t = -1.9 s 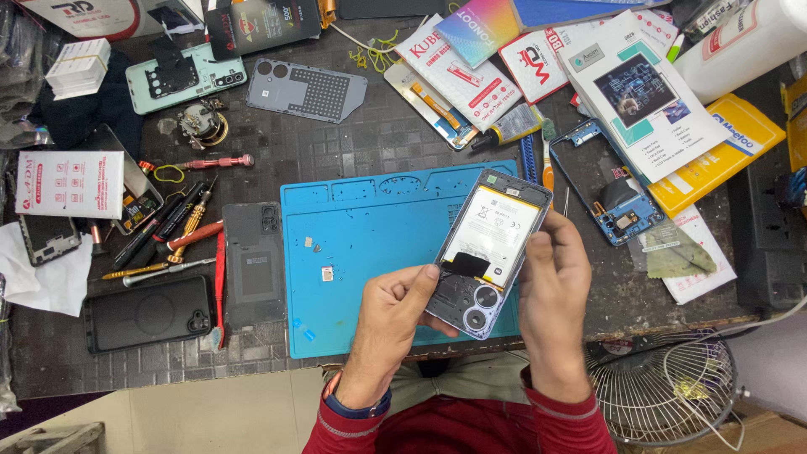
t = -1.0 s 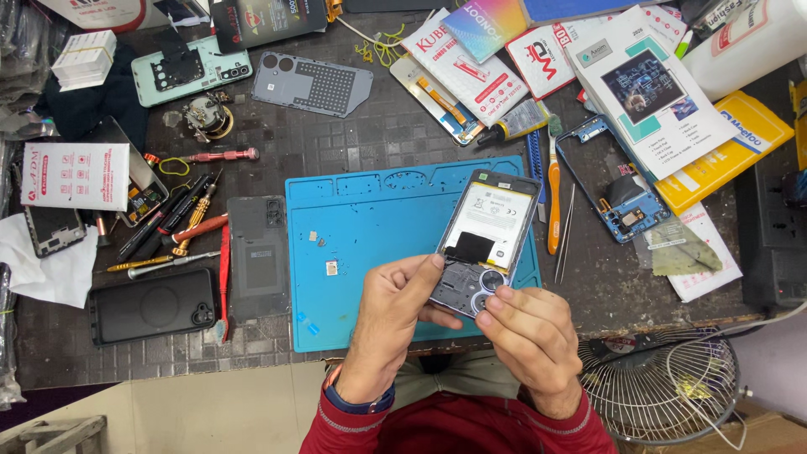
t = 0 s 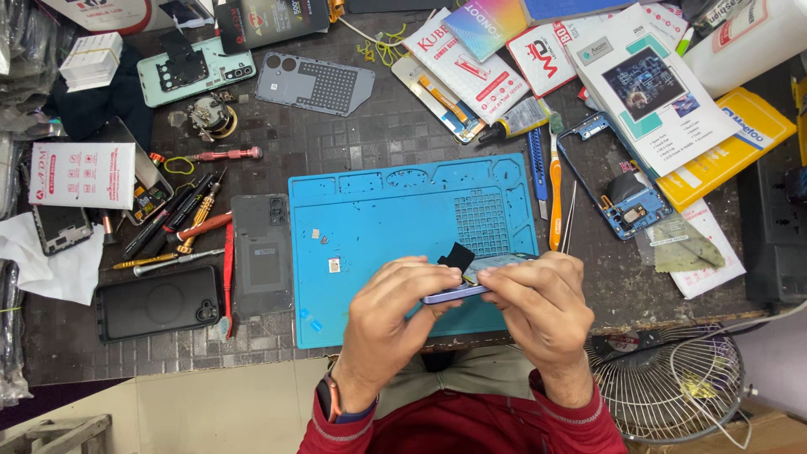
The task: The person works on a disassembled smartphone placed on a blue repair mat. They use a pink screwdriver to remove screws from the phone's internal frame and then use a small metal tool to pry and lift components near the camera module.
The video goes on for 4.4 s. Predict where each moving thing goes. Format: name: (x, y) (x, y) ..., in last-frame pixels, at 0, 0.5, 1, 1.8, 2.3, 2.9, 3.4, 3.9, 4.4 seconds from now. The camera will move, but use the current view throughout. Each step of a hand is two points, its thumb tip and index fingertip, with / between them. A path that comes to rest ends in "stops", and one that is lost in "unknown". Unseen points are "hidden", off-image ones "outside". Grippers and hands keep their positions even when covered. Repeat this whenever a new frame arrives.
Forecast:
opened purple smartphone: (482, 277) (467, 274) (463, 269) (476, 274) (481, 283) (451, 273) (459, 269) (463, 268) (468, 267)
left hand: (457, 295)/(455, 272) (439, 286)/(433, 273) (429, 280)/(424, 268) (421, 272)/(413, 250) (472, 311)/(469, 295) (391, 282)/(372, 251) (452, 287)/(454, 257) (445, 275)/(452, 260) (448, 274)/(452, 258)
right hand: (482, 287)/(485, 272) (505, 274)/(501, 259) (523, 265)/(524, 249) (561, 287)/(562, 264) (500, 303)/(528, 277) (490, 288)/(492, 265) (479, 283)/(479, 260) (480, 281)/(481, 263) (521, 278)/(519, 259)

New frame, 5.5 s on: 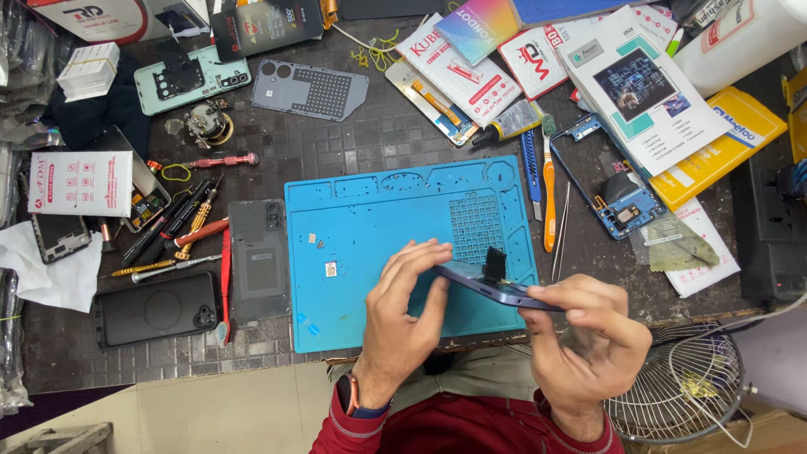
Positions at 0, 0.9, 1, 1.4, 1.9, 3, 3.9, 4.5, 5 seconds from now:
opened purple smartphone: (492, 282) (452, 289) (450, 286) (430, 292) (447, 288) (443, 272) stops
left hand: (444, 279)/(446, 251) (450, 303)/(443, 294) (443, 299)/(438, 292) (365, 276)/(371, 258) (379, 266)/(397, 223) (414, 323)/(375, 275) (381, 305)/(364, 277) (268, 181)/(269, 167) (239, 162)/(237, 154)
right hand: (522, 305)/(581, 304) (475, 305)/(489, 294) (468, 303)/(483, 291) (464, 310)/(487, 291) (487, 317)/(496, 319) (501, 280)/(508, 258) (531, 268)/(536, 245) (548, 269)/(547, 259) (544, 270)/(542, 259)

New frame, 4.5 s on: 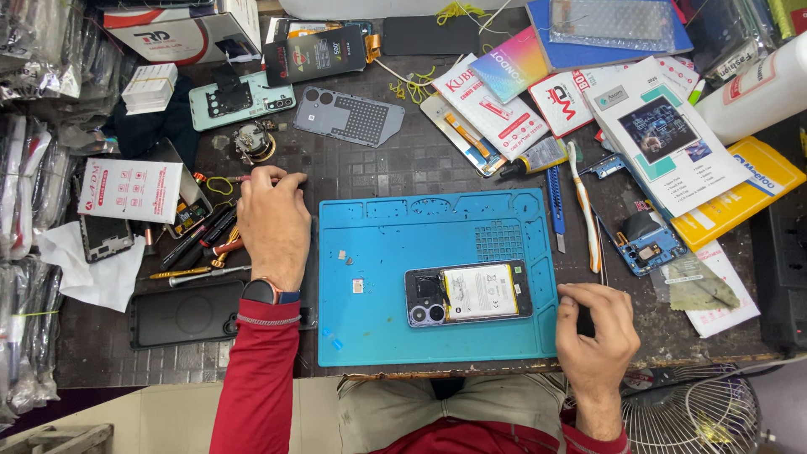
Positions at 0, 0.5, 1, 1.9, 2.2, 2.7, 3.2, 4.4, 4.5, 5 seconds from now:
pink precision screwdriver: (258, 178) (258, 172) (315, 211) (511, 184) (486, 192) (480, 195) (495, 242) (452, 293) (442, 295) hidden
left hand: (300, 194)/(303, 180) (275, 174)/(275, 167) (335, 222)/(322, 206) (441, 289)/(439, 258) (440, 289)/(438, 261) (442, 287)/(438, 260) (450, 300)/(434, 258) (447, 305)/(436, 258) stops
right hand: (568, 297)/(567, 287) (563, 297)/(562, 287) (556, 293)/(559, 275) (502, 187)/(505, 172) (476, 197)/(480, 185) (471, 200)/(473, 188) (483, 250)/(531, 205) (450, 300)/(462, 277) (444, 310)/(442, 285) (448, 300)/(451, 281)

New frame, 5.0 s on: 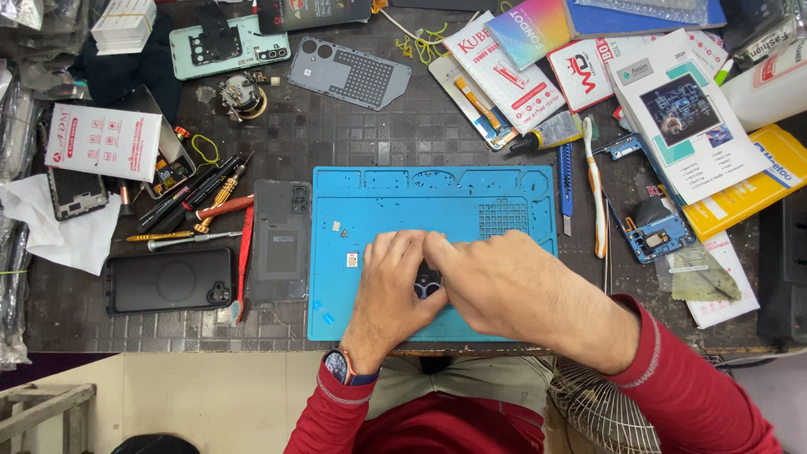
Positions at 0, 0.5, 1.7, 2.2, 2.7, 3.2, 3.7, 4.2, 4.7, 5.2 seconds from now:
pink precision screwdriver: hidden hidden hidden (462, 258) (509, 154) (484, 171) (553, 193) (571, 259) stops
left hand: (446, 287)/(437, 238) (450, 287)/(437, 238) (448, 286)/(438, 237) (451, 285)/(438, 238) (452, 283)/(437, 239) (451, 282)/(437, 238) (462, 311)/(448, 235) (451, 306)/(438, 247) stops
right hand: (450, 280)/(454, 261) (440, 275)/(478, 261) (446, 278)/(476, 255) (455, 261)/(477, 242) (513, 151)/(522, 140) (487, 168)/(494, 153) (556, 189)/(593, 159) (560, 258)/(610, 231) (553, 257)/(600, 231) (553, 258)/(601, 233)

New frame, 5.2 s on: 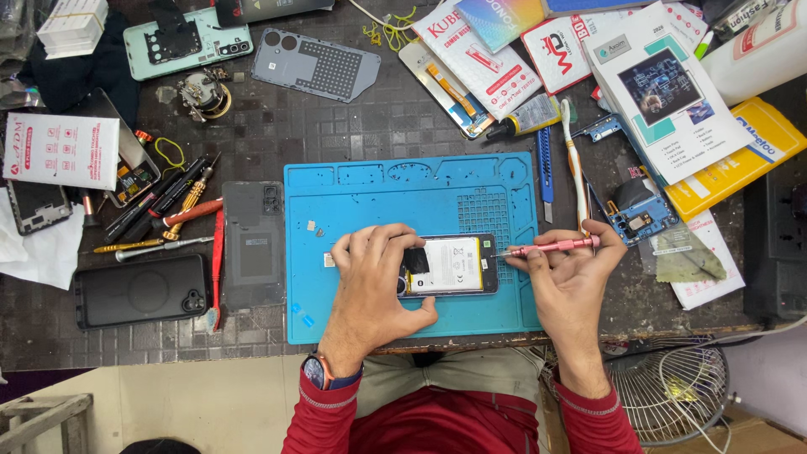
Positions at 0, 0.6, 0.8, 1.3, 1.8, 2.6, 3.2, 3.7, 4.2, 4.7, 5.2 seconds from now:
pink precision screwdriver: (547, 248) (520, 264) (510, 259) (514, 258) (502, 257) (501, 255) (505, 249) (507, 162) (466, 161) (490, 160) (541, 216)
right hand: (533, 249)/(579, 221) (507, 269)/(533, 248) (506, 272)/(521, 246) (517, 265)/(531, 238) (510, 254)/(558, 246) (517, 255)/(547, 235) (505, 258)/(521, 227) (486, 174)/(528, 129) (452, 173)/(479, 143) (473, 171)/(509, 138) (523, 220)/(567, 190)

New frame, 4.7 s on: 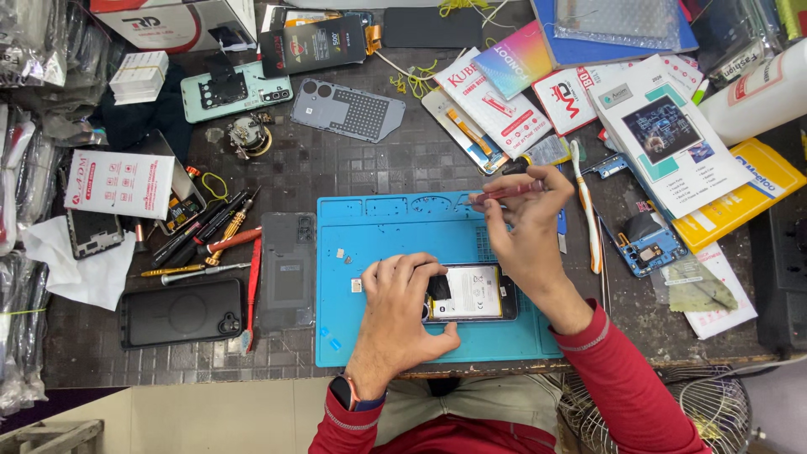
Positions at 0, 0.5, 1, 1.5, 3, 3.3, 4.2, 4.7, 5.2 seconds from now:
pink precision screwdriver: (507, 192) (555, 243) (562, 254) (564, 254) (530, 259) (520, 262) (519, 260) (528, 257) (522, 260)
right hand: (490, 202)/(524, 172) (538, 247)/(579, 219) (549, 256)/(589, 232) (549, 256)/(590, 233) (534, 269)/(548, 248) (518, 261)/(553, 248) (520, 251)/(566, 248) (535, 258)/(557, 241) (520, 252)/(566, 246)

